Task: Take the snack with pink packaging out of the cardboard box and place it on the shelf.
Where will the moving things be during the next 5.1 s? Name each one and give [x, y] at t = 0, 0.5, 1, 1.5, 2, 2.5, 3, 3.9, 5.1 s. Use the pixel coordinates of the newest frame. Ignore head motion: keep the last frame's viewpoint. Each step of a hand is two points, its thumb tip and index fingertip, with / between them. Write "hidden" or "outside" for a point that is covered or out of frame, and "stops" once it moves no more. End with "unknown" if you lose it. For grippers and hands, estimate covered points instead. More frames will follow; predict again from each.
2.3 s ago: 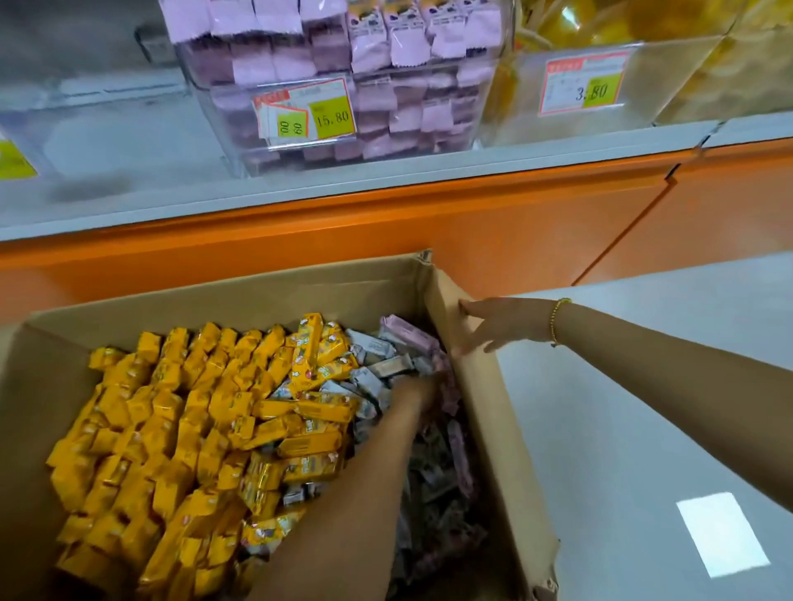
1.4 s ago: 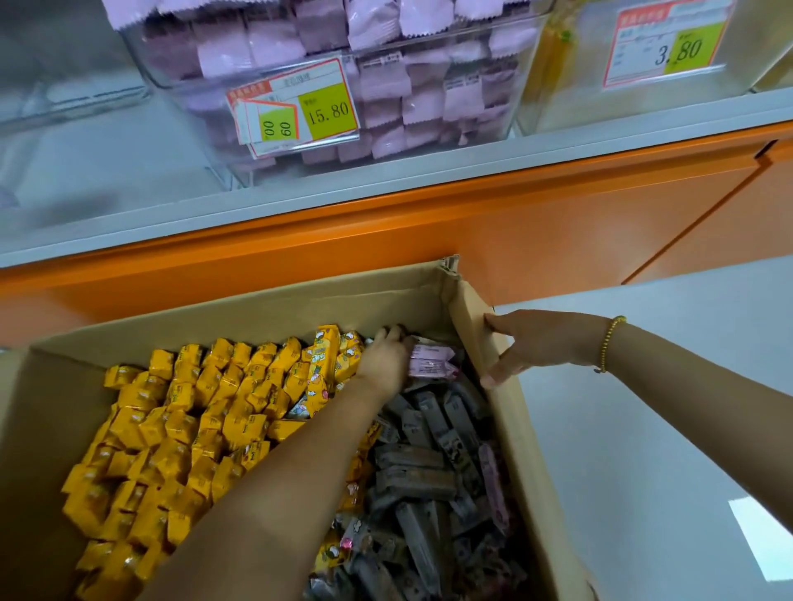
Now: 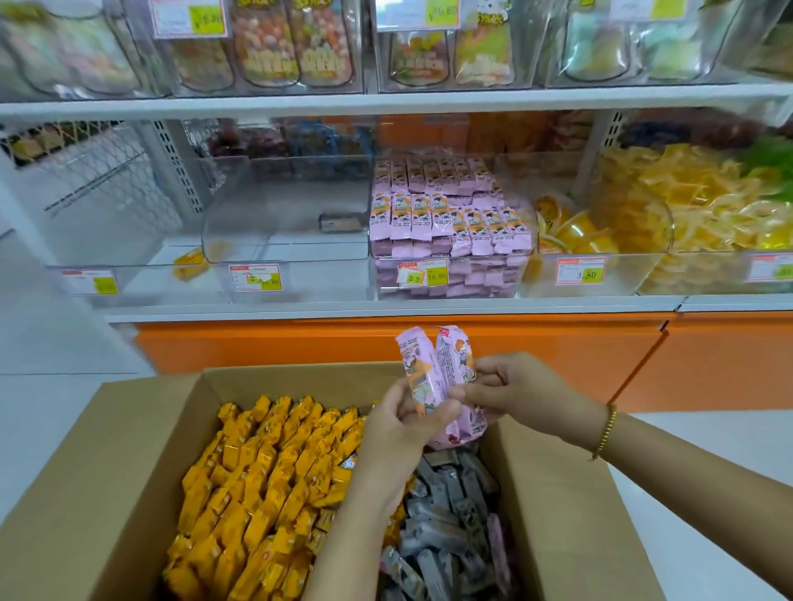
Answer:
pair of pink snack packs: [441, 382] [471, 367] [451, 363] [477, 191] [466, 200] [467, 211] stops
pair of pink snack packs: [498, 551] [498, 551] [498, 551] [498, 551] [498, 551] [498, 551] [498, 551] [490, 600] [434, 435]
cardboard box flap: [576, 514] [576, 514] [576, 514] [576, 514] [576, 514] [576, 514] [539, 504] [512, 486] [538, 522]
left hand: [460, 405]/[444, 374] [461, 432]/[456, 412] [447, 353]/[438, 354] [422, 238]/[427, 208] [437, 247]/[441, 197] [416, 294]/[412, 298] [435, 532]/[431, 525] [513, 575]/[499, 573] [430, 442]/[436, 442]
right hand: [449, 392]/[491, 396] [475, 347]/[470, 310] [458, 399]/[440, 314] [469, 209]/[502, 211] [453, 227]/[468, 192] [455, 245]/[464, 239] [512, 514]/[531, 481] [521, 508]/[515, 488] [449, 456]/[448, 455]

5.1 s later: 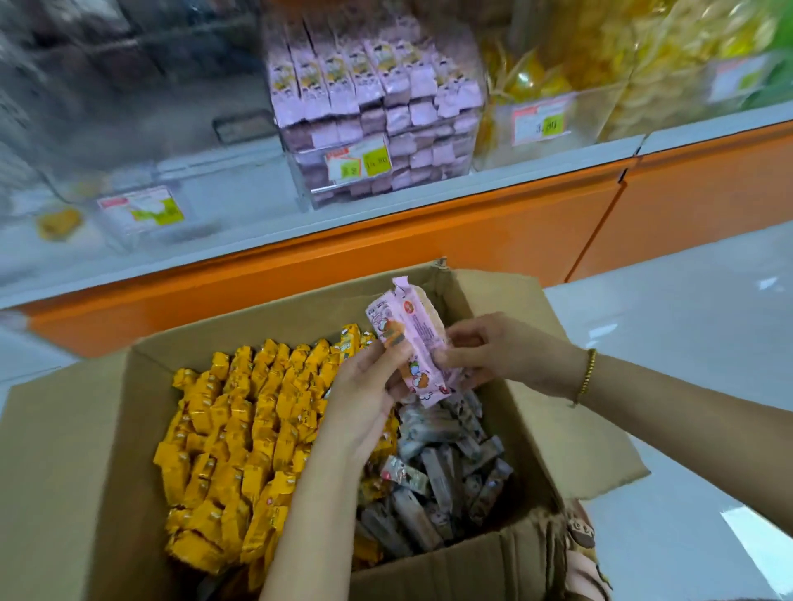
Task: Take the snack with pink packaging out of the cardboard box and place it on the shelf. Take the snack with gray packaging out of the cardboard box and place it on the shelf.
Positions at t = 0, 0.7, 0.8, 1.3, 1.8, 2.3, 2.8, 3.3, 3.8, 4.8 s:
pair of pink snack packs: [411, 341] [306, 278] [303, 271] [321, 267] [340, 283] [440, 41] [439, 50] [434, 50] [459, 57] [459, 57]
left hand: [409, 349]/[415, 347] [296, 282]/[304, 266] [296, 279]/[305, 259] [307, 314]/[297, 264] [319, 266]/[324, 272] [366, 86]/[340, 43] [367, 129]/[335, 55] [350, 144]/[330, 105] [291, 483]/[282, 471] [329, 510]/[326, 500]
right hand: [433, 358]/[431, 357] [334, 284]/[322, 299] [330, 283]/[312, 277] [350, 231]/[330, 196] [360, 285]/[324, 238] [444, 66]/[458, 18] [432, 61]/[430, 54] [416, 42]/[430, 41] [411, 417]/[424, 412] [401, 533]/[402, 493]

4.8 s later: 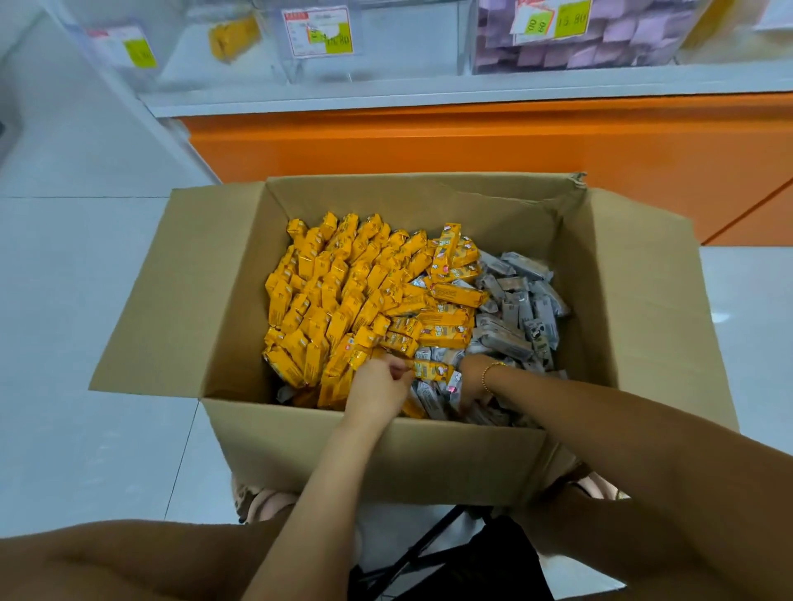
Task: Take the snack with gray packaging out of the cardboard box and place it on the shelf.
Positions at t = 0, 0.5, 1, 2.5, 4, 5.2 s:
pair of gray snack packs: [456, 389] [413, 254] [348, 135] [242, 86] outside outside
left hand: [409, 367]/[405, 361] [427, 270]/[405, 273] [329, 143]/[297, 135] [243, 105]/[259, 100] [239, 31]/outside [234, 26]/outside
right hand: [458, 412]/[463, 385] [406, 266]/[388, 243] [386, 102]/[369, 109] [257, 59]/[284, 37] outside outside

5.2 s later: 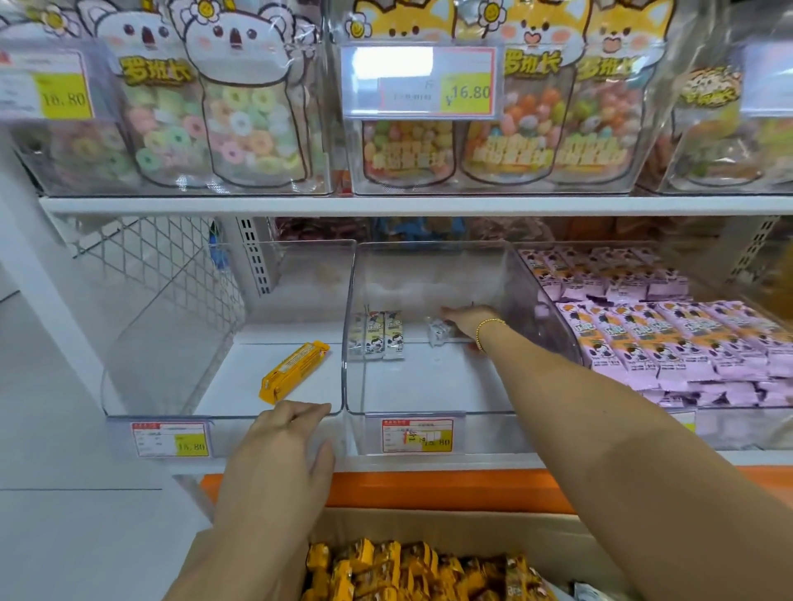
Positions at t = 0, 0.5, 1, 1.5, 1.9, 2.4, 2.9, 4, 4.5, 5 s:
single gray snack pack: [449, 331] [425, 337] [411, 331] stops
pair of gray snack packs: hidden hidden hidden hidden outside outside outside [436, 397] [471, 344] [438, 333]
left hand: [324, 435]/[332, 396] [325, 433]/[330, 394] [341, 453]/[334, 404] outside outside outside outside [424, 441]/[400, 403] [387, 437]/[393, 401] [386, 420]/[394, 383]
right hand: [430, 310]/[458, 323] [432, 341]/[436, 340] [431, 311]/[430, 322] outside outside outside outside [419, 402]/[411, 407] [448, 335]/[463, 338] [438, 325]/[441, 321]

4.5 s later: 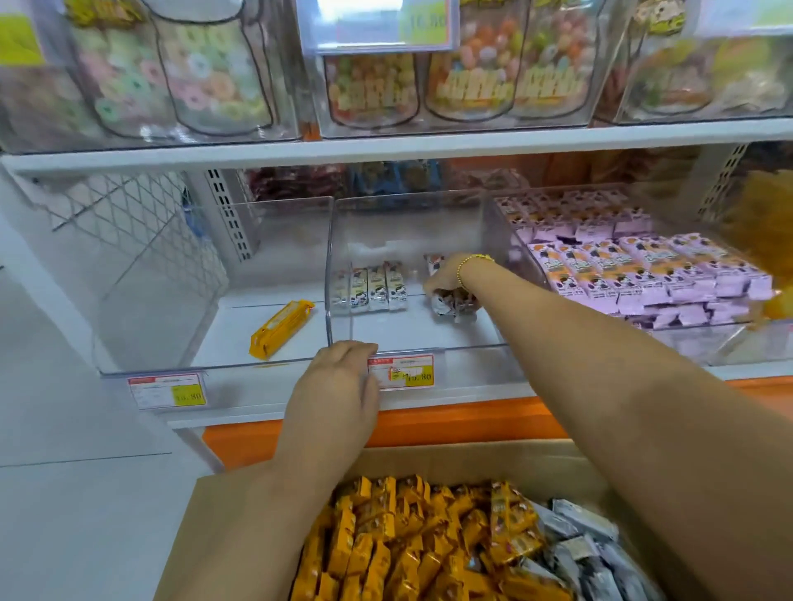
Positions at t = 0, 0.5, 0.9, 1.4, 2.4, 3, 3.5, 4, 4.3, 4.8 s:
pair of gray snack packs: [449, 290] [419, 285] stops
pair of gray snack packs: hidden hidden hidden [597, 589] [556, 486] [472, 471] [412, 387] [445, 273] [450, 279] [455, 284]
left hand: [373, 375]/[376, 343] [370, 358]/[376, 326] [436, 423]/[417, 454] outside [508, 477]/[524, 458] [444, 468]/[453, 447] [385, 368]/[393, 364] [372, 367]/[372, 330] [367, 359]/[368, 325] [470, 486]/[453, 513]
right hand: [427, 283]/[441, 284] [418, 277]/[421, 274] [487, 340]/[517, 371] outside/[595, 547] [619, 574]/[583, 493] [537, 466]/[519, 428] [405, 443]/[420, 350] [434, 278]/[461, 257] [455, 280]/[459, 275] [561, 436]/[603, 472]

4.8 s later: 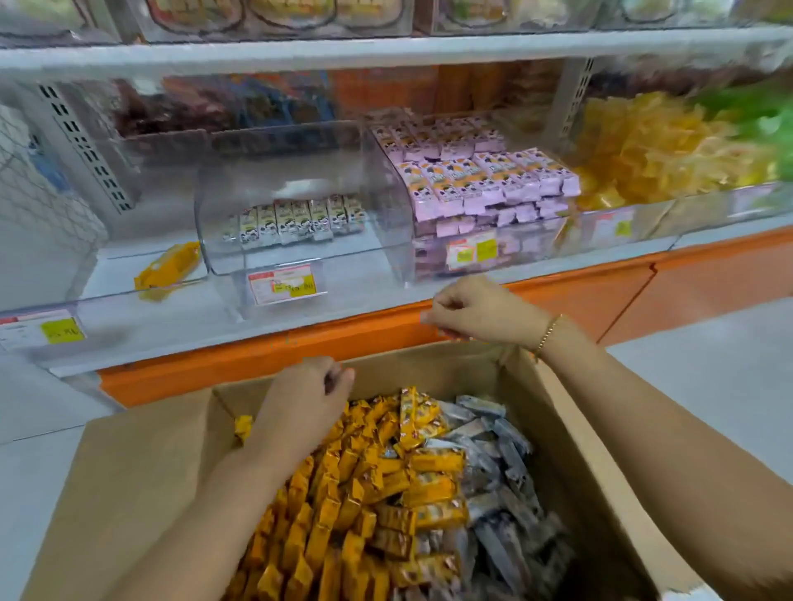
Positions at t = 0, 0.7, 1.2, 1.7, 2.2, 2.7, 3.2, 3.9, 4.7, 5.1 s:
pair of gray snack packs: hidden [503, 467] [498, 479] [438, 389] [319, 370] [321, 386] [326, 375] [250, 268] [258, 238] [262, 255]
left hand: [352, 367]/[338, 390] [371, 503]/[368, 488] [369, 519]/[360, 495] [419, 444]/[440, 476] [296, 370]/[309, 362] [296, 374]/[311, 372] [304, 376]/[323, 372] [259, 290]/[276, 285] [205, 276]/[183, 247] [210, 291]/[197, 252]
right hand: [422, 316]/[452, 337] [519, 485]/[505, 450] [508, 506]/[500, 467] [426, 420]/[428, 381] [340, 347]/[333, 338] [398, 382]/[372, 342] [395, 365]/[378, 324] [293, 292]/[290, 241] [282, 249]/[289, 245] [247, 264]/[268, 261]

